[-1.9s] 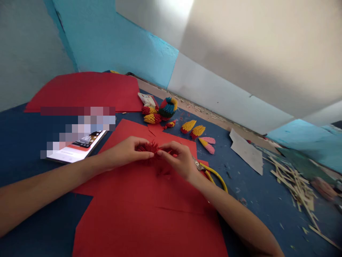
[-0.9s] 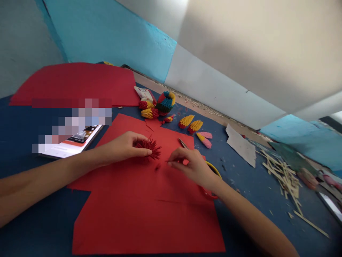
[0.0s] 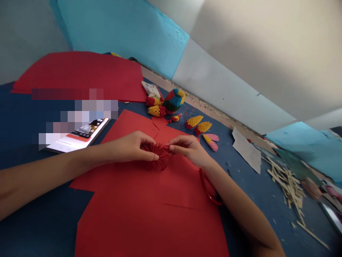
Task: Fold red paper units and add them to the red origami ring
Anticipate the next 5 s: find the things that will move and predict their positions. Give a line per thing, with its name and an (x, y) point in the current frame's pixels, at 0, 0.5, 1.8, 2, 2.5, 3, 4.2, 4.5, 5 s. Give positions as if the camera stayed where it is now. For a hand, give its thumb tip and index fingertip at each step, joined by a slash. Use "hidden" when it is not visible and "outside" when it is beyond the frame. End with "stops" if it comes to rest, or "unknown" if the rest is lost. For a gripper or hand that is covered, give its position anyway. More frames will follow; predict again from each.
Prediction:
red origami ring: (158, 155) (158, 156) (157, 157) (156, 150) (155, 146) (154, 146) (157, 144) stops
folded red paper unit: (167, 147) (166, 148) (162, 153) hidden hidden hidden hidden hidden hidden
folded red paper unit: (162, 169) (162, 169) (162, 169) (162, 169) (162, 169) (162, 169) (162, 169) (166, 169) (178, 141)
left hand: (159, 158)/(160, 158) (159, 159)/(159, 161) (158, 158)/(157, 161) (159, 158)/(163, 156) (154, 148)/(161, 145) (154, 149)/(160, 146) (163, 147)/(162, 144) (163, 146)/(161, 143) (163, 151)/(163, 144)
right hand: (169, 148)/(167, 148) (169, 149)/(167, 148) (161, 155)/(166, 151) (164, 148)/(166, 141) (163, 149)/(163, 143) (161, 148)/(162, 145) (173, 176)/(166, 171) (170, 169)/(164, 172) (180, 140)/(176, 140)

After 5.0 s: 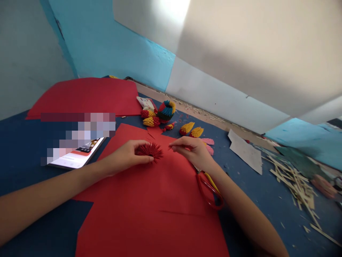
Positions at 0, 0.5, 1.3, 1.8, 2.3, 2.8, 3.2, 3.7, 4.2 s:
folded red paper unit: (170, 148) (166, 154) (160, 151) (158, 153) (156, 152) (167, 145) (165, 155) (161, 150) (160, 153)
left hand: (157, 158)/(158, 152) (156, 157)/(157, 152) (157, 157)/(159, 155) (156, 164)/(154, 162) (155, 163)/(154, 163) (157, 159)/(157, 156) (156, 157)/(156, 150) (157, 157)/(155, 152) (155, 161)/(156, 157)
right hand: (172, 147)/(169, 147) (171, 153)/(167, 154) (160, 150)/(159, 153) (159, 151)/(158, 153) (157, 152)/(157, 155) (169, 141)/(164, 140) (166, 157)/(164, 156) (166, 151)/(164, 150) (162, 153)/(161, 151)

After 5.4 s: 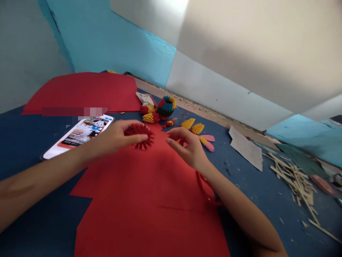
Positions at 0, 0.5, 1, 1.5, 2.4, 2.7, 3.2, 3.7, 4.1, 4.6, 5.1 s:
red origami ring: (142, 136) (129, 121) (138, 138) (142, 150) (147, 157) (147, 157) (147, 158) (146, 163) (146, 164) (147, 162) (148, 160)
folded red paper unit: (164, 126) (164, 126) (164, 127) (163, 141) (161, 151) (160, 152) (159, 152) (157, 157) (154, 158) (153, 159) (152, 160)
left hand: (151, 136)/(152, 135) (138, 118)/(139, 116) (147, 138)/(149, 136) (152, 152)/(153, 152) (155, 160)/(158, 160) (154, 160)/(158, 160) (154, 161)/(157, 161) (152, 168)/(155, 168) (151, 169)/(153, 169) (153, 166)/(154, 168) (153, 165)/(156, 166)
right hand: (166, 140)/(166, 136) (186, 125)/(177, 123) (168, 128)/(164, 126) (165, 145)/(160, 140) (165, 151)/(163, 150) (164, 152)/(164, 149) (163, 152)/(162, 150) (160, 158)/(158, 156) (156, 161)/(155, 160) (154, 159)/(158, 151) (153, 160)/(157, 150)

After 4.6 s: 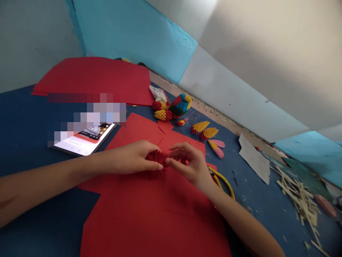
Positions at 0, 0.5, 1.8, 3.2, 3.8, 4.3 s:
red origami ring: (157, 162) (158, 161) (160, 152) (141, 145) hidden hidden
small red paper rectangle: (166, 127) (166, 127) (166, 127) (178, 130) (177, 151) (175, 154)
left hand: (164, 167)/(163, 169) (165, 166)/(166, 167) (164, 147)/(164, 143) (159, 138)/(161, 122) (176, 156)/(177, 154) (175, 158)/(175, 159)
right hand: (165, 160)/(169, 152) (165, 161)/(169, 151) (173, 136)/(171, 135) (180, 129)/(182, 126) (179, 159)/(176, 151) (178, 160)/(179, 156)

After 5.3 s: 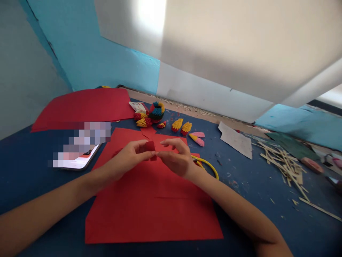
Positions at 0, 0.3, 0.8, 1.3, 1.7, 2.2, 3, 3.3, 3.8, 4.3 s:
small red paper rectangle: (151, 150) (153, 155) (152, 159) (155, 157) (156, 158) (156, 161) (157, 156) (155, 161) (155, 155) (157, 154)
left hand: (158, 152)/(156, 153) (157, 155)/(154, 161) (155, 152)/(154, 158) (154, 156)/(157, 161) (151, 160)/(157, 160) (151, 161)/(152, 164) (152, 153)/(153, 160) (152, 161)/(151, 167) (154, 158)/(150, 165) (154, 157)/(149, 163)
right hand: (163, 154)/(157, 156) (161, 158)/(156, 158) (158, 163)/(151, 165) (156, 159)/(160, 157) (159, 160)/(161, 157) (160, 160)/(158, 161) (158, 156)/(159, 158) (156, 162)/(156, 157) (153, 164)/(151, 153) (164, 155)/(158, 150)

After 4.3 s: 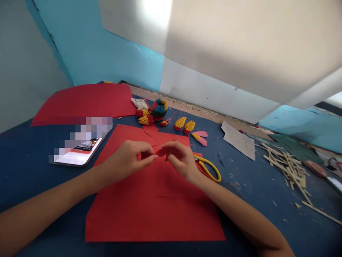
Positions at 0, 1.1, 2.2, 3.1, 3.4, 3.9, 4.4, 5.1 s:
small red paper rectangle: (160, 152) (153, 157) (157, 159) (156, 151) (157, 152) (157, 158) (161, 153) (158, 150)
left hand: (156, 155)/(151, 161) (151, 154)/(154, 163) (152, 162)/(152, 169) (155, 153)/(155, 164) (154, 157)/(152, 167) (154, 160)/(146, 169) (158, 154)/(156, 160) (157, 151)/(153, 158)
right hand: (166, 154)/(161, 148) (164, 163)/(155, 161) (159, 153)/(167, 145) (162, 152)/(160, 154) (160, 152)/(161, 155) (157, 161)/(156, 157) (169, 153)/(167, 142) (159, 157)/(162, 146)

